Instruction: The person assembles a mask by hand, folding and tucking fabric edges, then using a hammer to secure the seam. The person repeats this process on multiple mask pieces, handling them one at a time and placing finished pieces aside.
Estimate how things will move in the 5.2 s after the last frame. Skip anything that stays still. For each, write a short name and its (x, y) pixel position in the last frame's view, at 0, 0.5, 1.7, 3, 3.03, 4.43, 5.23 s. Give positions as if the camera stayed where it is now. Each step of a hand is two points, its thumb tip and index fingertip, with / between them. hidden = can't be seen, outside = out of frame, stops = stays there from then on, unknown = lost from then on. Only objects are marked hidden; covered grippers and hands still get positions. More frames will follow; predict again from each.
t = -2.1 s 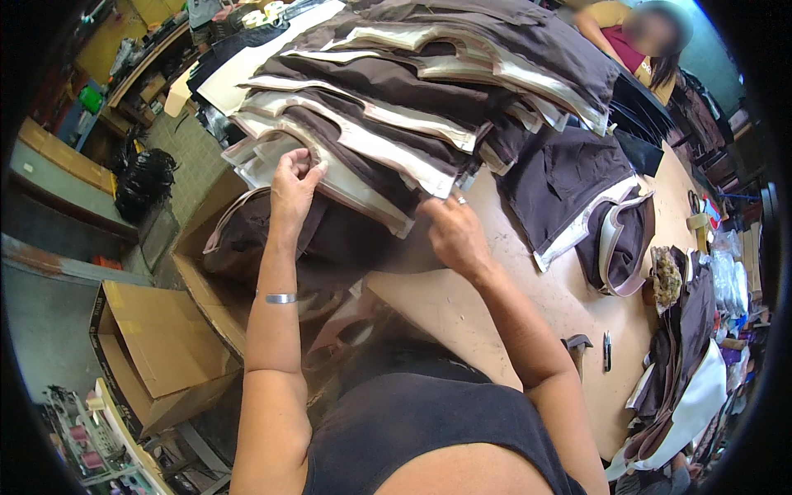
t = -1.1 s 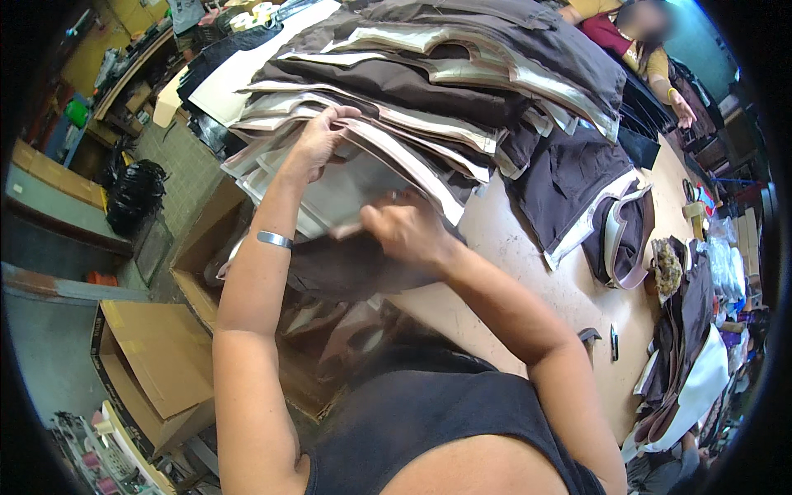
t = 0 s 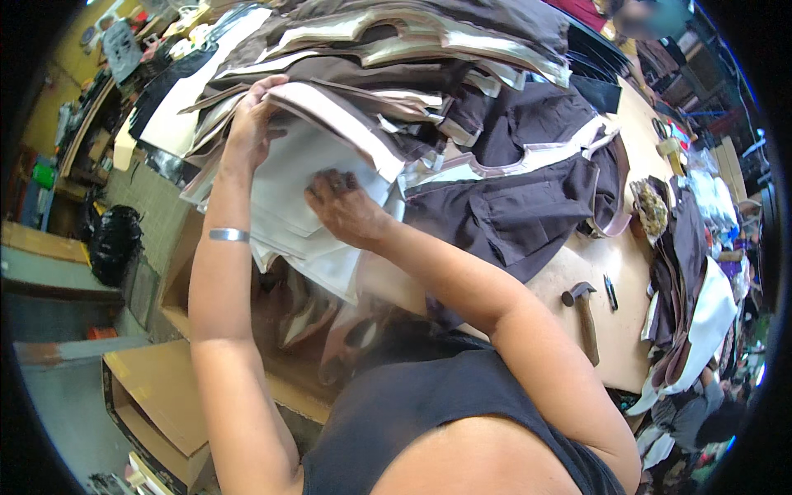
white leather shell with pink interior: (303, 186) (305, 191) (533, 277) (593, 263) (592, 263) (568, 266) (591, 272)
left hand: (281, 84)/(284, 78) (282, 99)/(284, 91) (580, 227)/(570, 202) (633, 282)/(640, 275) (633, 282)/(640, 275) (598, 283)/(611, 278) (638, 281)/(634, 270)
right hand: (327, 208)/(316, 192) (364, 221)/(362, 216) (596, 354)/(603, 343) (628, 302)/(632, 285) (625, 302)/(628, 285) (614, 299)/(615, 289) (627, 296)/(633, 275)

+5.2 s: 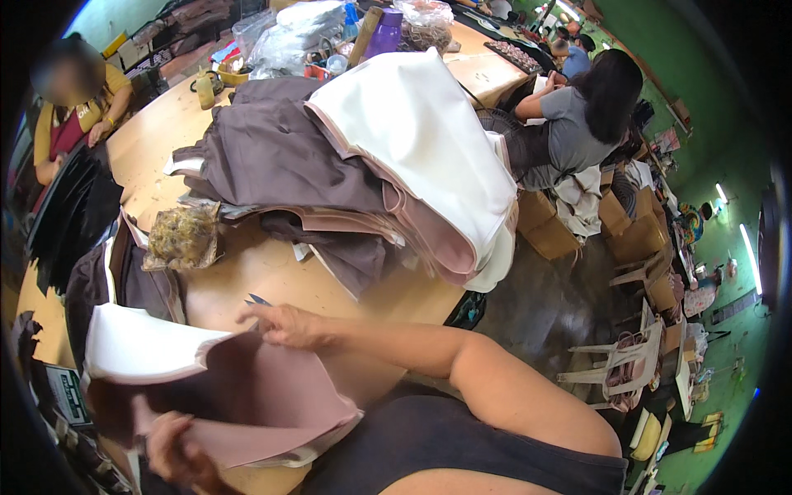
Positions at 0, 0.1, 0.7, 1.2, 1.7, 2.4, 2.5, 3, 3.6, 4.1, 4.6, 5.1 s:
white leather shell with pink interior: (217, 390) (183, 387) (195, 359) (204, 337) (231, 334) (231, 321) (246, 309) (255, 305) (250, 307) (246, 309) (244, 304) (252, 308)
left hand: (180, 431)/(173, 420) (121, 445)/(121, 446) (109, 401)/(106, 366) (324, 392)/(279, 346) (285, 334)/(274, 315) (301, 353)/(293, 340) (301, 341)/(292, 331) (300, 313)/(298, 315) (311, 295)/(310, 297) (305, 297)/(311, 291) (298, 299)/(303, 294) (306, 310)/(312, 301)
right hand: (270, 334)/(243, 317) (279, 327)/(249, 307) (311, 395)/(294, 389) (315, 329)/(293, 322) (319, 315)/(306, 301) (315, 332)/(303, 322) (314, 323)/(306, 315) (320, 303)/(308, 290) (358, 316)/(359, 304) (347, 335)/(343, 325) (360, 313)/(355, 295) (342, 307)/(330, 270)

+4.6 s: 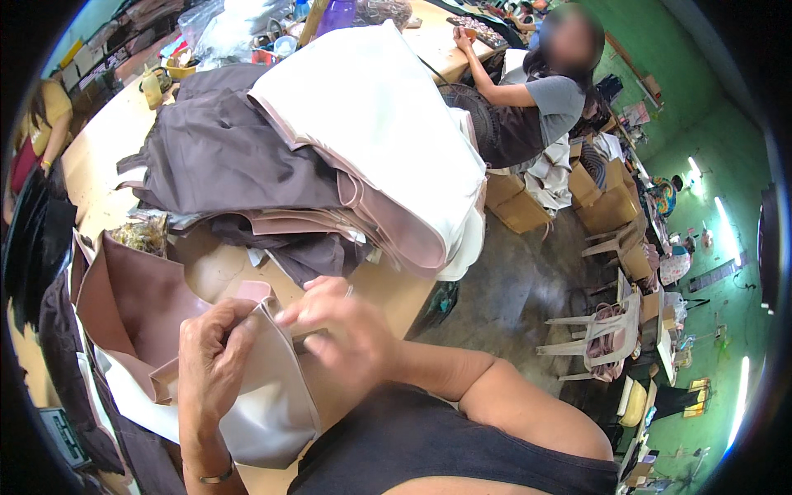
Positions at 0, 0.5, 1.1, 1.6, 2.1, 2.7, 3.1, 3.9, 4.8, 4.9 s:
white leather shell with pink interior: (192, 340) (200, 345) (196, 343) (197, 338) (200, 337) (203, 336) (202, 337) (176, 362) (175, 369) (176, 371)
left hand: (247, 326)/(252, 318) (255, 338)/(261, 327) (257, 354)/(263, 345) (258, 350)/(262, 338) (257, 348)/(261, 337) (257, 346)/(260, 337) (258, 354)/(262, 342) (243, 385)/(245, 372) (250, 394)/(239, 395) (249, 393)/(240, 397)
right hand: (316, 333)/(305, 318) (296, 328)/(275, 291) (284, 333)/(266, 310) (286, 330)/(267, 309) (282, 326)/(265, 309) (282, 324)/(264, 309) (284, 332)/(263, 315) (270, 385)/(236, 342) (248, 374)/(227, 348) (247, 374)/(226, 348)

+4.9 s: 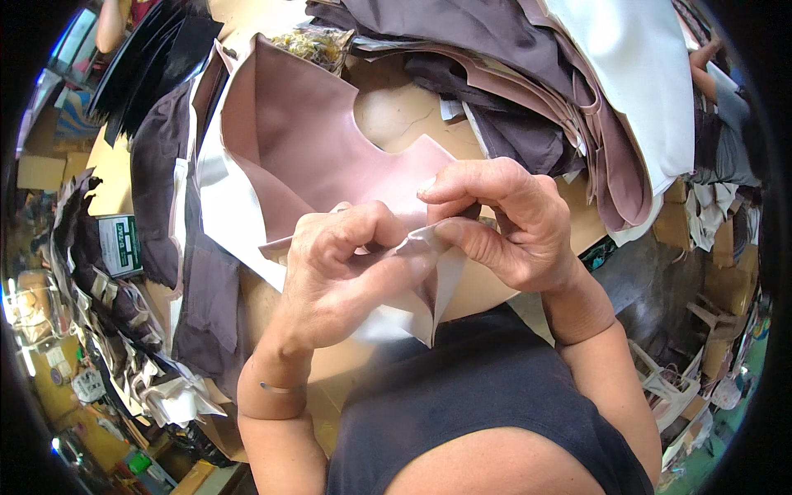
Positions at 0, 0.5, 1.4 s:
white leather shell with pink interior: (324, 192) (317, 191) (315, 205)
left hand: (417, 256)/(396, 257) (424, 245)/(411, 249) (391, 347)/(379, 326)
right hand: (436, 233)/(432, 186) (440, 227)/(429, 194) (441, 311)/(390, 313)

